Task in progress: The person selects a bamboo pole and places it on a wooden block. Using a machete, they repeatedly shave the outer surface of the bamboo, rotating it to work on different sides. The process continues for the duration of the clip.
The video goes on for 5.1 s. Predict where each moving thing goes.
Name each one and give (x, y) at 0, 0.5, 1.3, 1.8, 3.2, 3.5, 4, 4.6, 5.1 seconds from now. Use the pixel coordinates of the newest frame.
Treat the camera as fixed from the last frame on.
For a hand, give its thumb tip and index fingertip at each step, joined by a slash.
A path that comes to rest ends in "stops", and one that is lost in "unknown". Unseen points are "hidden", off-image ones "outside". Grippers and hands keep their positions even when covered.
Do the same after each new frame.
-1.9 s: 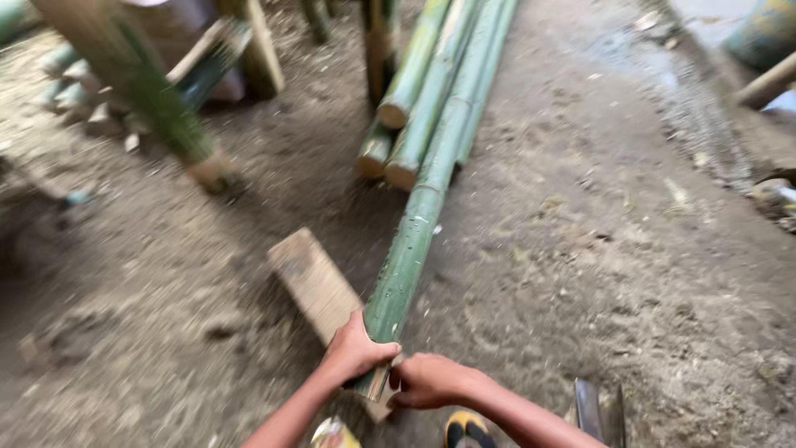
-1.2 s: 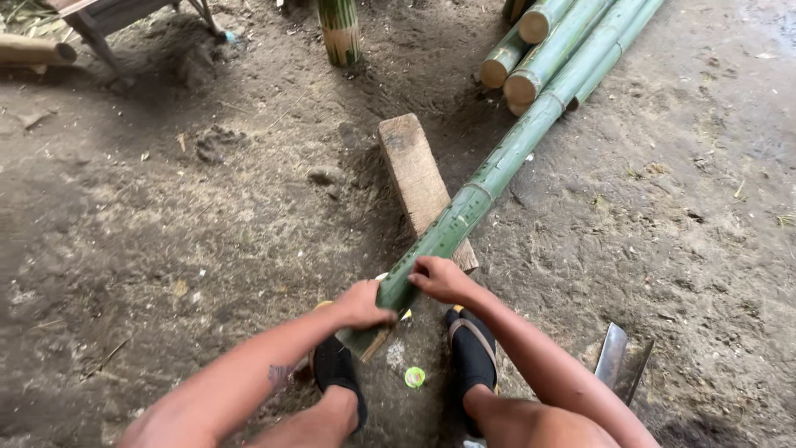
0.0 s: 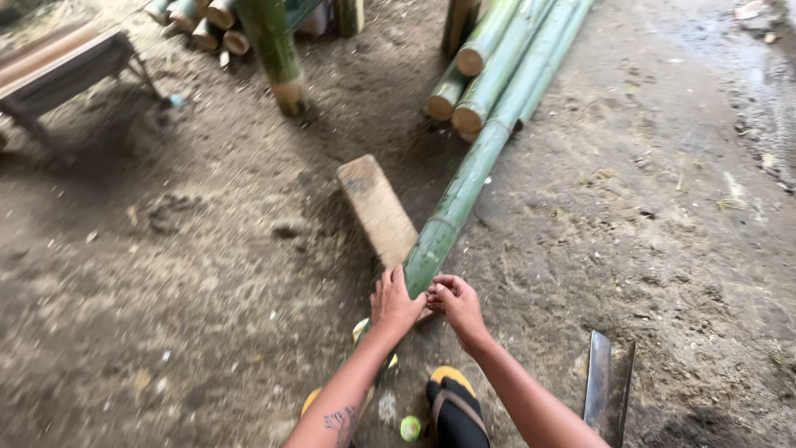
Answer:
long green bamboo pole: (479, 168) (496, 146) outside outside (453, 232) (481, 199) (480, 222) stops
black-handled machete with shiny blade: (597, 386) (597, 386) (597, 386) (597, 386) (597, 386) (597, 386) (597, 386) (625, 426) (629, 429)
left hand: (429, 291)/(400, 259) (458, 265)/(428, 229) (449, 230)/(434, 214) outside (358, 312)/(343, 285) (445, 252)/(431, 226) (479, 321)/(483, 304) (584, 411)/(586, 398) (553, 408)/(555, 396)
right hand: (432, 271)/(425, 265) (472, 196)/(464, 203) (477, 166)/(498, 144) (421, 145)/(485, 49) (498, 211)/(484, 187) (474, 233)/(484, 216) (506, 295)/(500, 294) outside outside/(639, 446)

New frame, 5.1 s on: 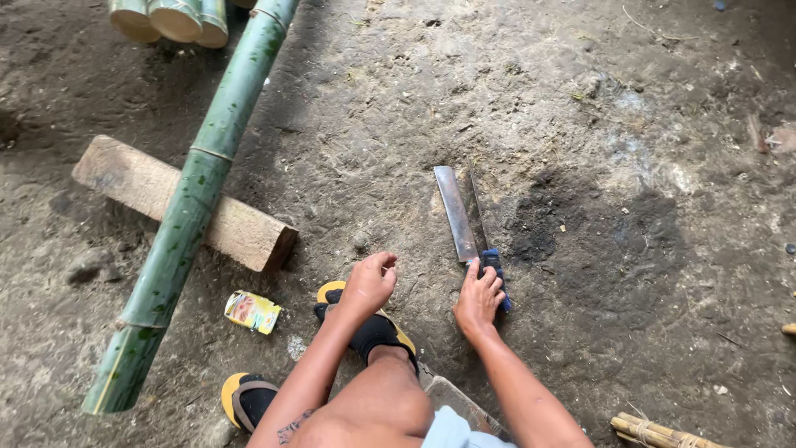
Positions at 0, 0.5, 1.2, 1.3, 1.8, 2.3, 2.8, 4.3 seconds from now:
long green bamboo pole: (218, 139) (218, 139) (212, 82) (213, 75) (216, 49) (206, 42) (224, 62) (233, 83)
black-handled machete with shiny blade: (464, 239) (440, 238) (154, 253) (154, 259) (198, 230) (232, 222) (208, 250) (221, 243)
left hand: (395, 266)/(396, 253) (334, 284)/(334, 269) (155, 371)/(113, 359) (153, 362)/(111, 357) (226, 300)/(193, 304) (234, 294)/(226, 296) (255, 296)/(236, 298) (253, 285)/(238, 286)
right hand: (455, 300)/(478, 246) (435, 244)/(427, 256) (245, 268)/(253, 241) (241, 276)/(250, 249) (278, 260)/(282, 231) (307, 235)/(304, 209) (274, 274)/(288, 247) (292, 261)/(303, 249)

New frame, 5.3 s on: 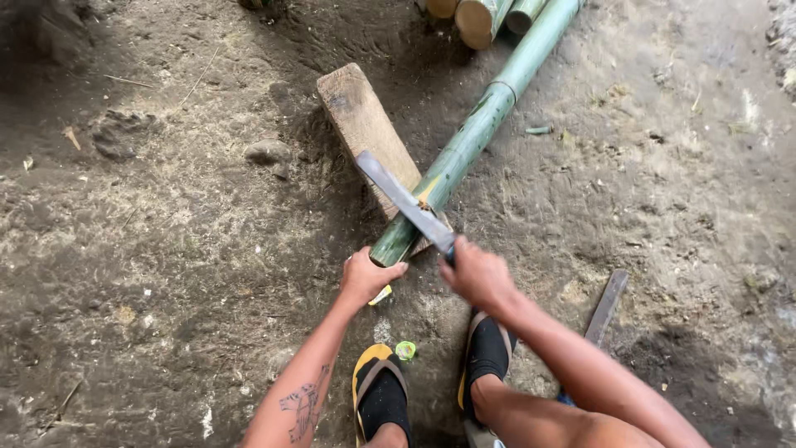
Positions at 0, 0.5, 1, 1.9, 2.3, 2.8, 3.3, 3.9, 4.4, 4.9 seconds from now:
black-handled machete with shiny blade: (414, 213) (388, 254) (488, 157) (404, 240) (404, 233) (429, 209) (505, 153) (489, 159) (467, 184) (409, 245)
left hand: (407, 264)/(384, 257) (407, 266)/(383, 256) (402, 273)/(379, 265) (402, 270)/(381, 262) (401, 272)/(387, 264) (400, 267)/(386, 262) (400, 266)/(384, 261) (385, 259)/(368, 256) (408, 279)/(375, 262) (408, 279)/(384, 264)
right hand: (443, 266)/(461, 256) (456, 254)/(469, 249) (502, 212)/(520, 214) (448, 272)/(463, 257) (453, 265)/(464, 247) (462, 259)/(479, 256) (507, 209)/(526, 211) (501, 212)/(519, 215) (482, 245)/(498, 244) (451, 280)/(469, 273)

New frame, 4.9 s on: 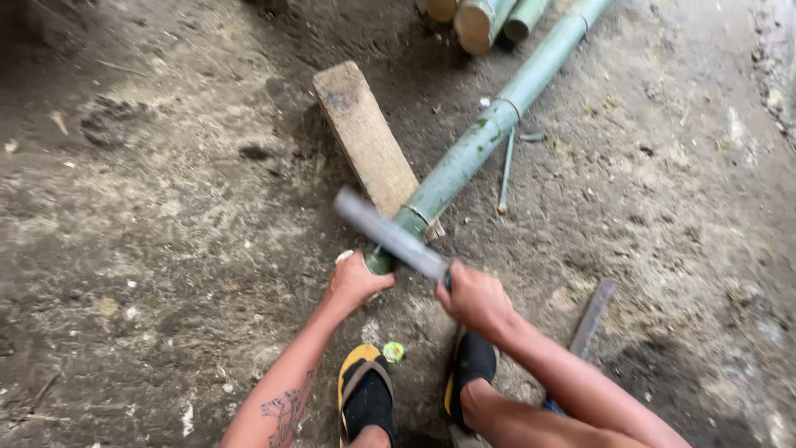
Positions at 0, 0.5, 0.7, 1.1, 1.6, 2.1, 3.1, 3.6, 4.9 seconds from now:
black-handled machete with shiny blade: (400, 244) (393, 268) (482, 177) (459, 183) (472, 179) (430, 213) (469, 192) (456, 192) (483, 172)
left hand: (398, 279)/(374, 262) (400, 273)/(379, 251) (395, 273)/(372, 263) (396, 270)/(381, 267) (392, 268)/(378, 267) (387, 261)/(378, 267) (391, 283)/(369, 269) (394, 277)/(378, 267) (387, 268)/(379, 267)
right hand: (441, 280)/(459, 274) (454, 279)/(469, 270) (484, 237)/(497, 246) (473, 243)/(489, 249) (484, 237)/(491, 248) (470, 257)/(483, 260) (493, 243)/(500, 259) (468, 252)/(478, 259) (487, 228)/(500, 237)

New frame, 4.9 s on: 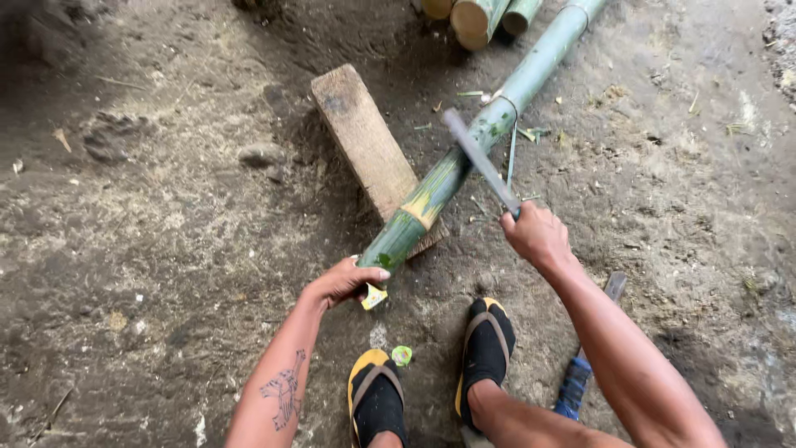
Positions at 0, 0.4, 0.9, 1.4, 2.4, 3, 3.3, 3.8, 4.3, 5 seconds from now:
long green bamboo pole: (507, 106) (501, 106) (506, 107) (517, 111) (522, 104) (517, 101) (509, 105) (511, 100) (528, 112) (522, 114)
black-handled machete with shiny blade: (486, 169) (479, 169) (515, 154) (402, 265) (500, 170) (434, 225) (480, 173) (473, 176) (404, 284) (459, 211)
left hand: (393, 271)/(385, 270) (387, 262)/(382, 264) (393, 277)/(378, 269) (393, 289)/(367, 273) (397, 279)/(373, 261) (398, 274)/(383, 264) (392, 264)/(381, 266) (396, 269)/(381, 264) (409, 287)/(389, 266) (406, 279)/(392, 276)
right hand: (493, 227)/(507, 235) (494, 230)/(503, 241) (528, 197)/(544, 203) (459, 285)/(470, 277) (511, 225)/(523, 234) (475, 264)/(489, 263) (490, 234)/(500, 244) (498, 224)/(509, 232) (460, 298)/(472, 280) (492, 254)/(505, 255)

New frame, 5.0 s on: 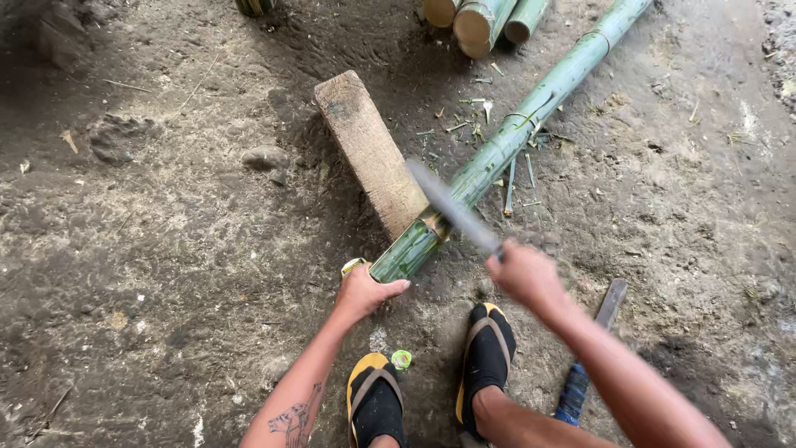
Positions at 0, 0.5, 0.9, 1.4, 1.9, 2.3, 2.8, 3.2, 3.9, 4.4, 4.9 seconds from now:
long green bamboo pole: (524, 122) (520, 118) (519, 113) (525, 114) (524, 118) (521, 116) (518, 116) (509, 113) (501, 113) (493, 121) (437, 185)
black-handled machete with shiny blade: (460, 217) (418, 252) (467, 204) (457, 226) (484, 187) (453, 211) (493, 180) (480, 181) (447, 223) (446, 218) (480, 188)
left hand: (407, 283)/(393, 281) (405, 273)/(400, 275) (397, 275)/(367, 254) (393, 286)/(369, 270) (393, 284)/(367, 264) (395, 285)/(370, 265) (394, 277)/(372, 265) (392, 267)/(377, 266) (339, 281)/(338, 296) (403, 255)/(369, 210) (330, 326)/(319, 303)
right hand: (493, 260)/(506, 261) (475, 277)/(485, 276) (501, 243)/(515, 247) (490, 261)/(501, 266) (500, 244)/(512, 251) (483, 254)/(494, 257) (501, 237)/(516, 245) (492, 243)/(502, 254) (485, 266)/(499, 265) (469, 266)/(487, 267) (517, 217)/(538, 221)

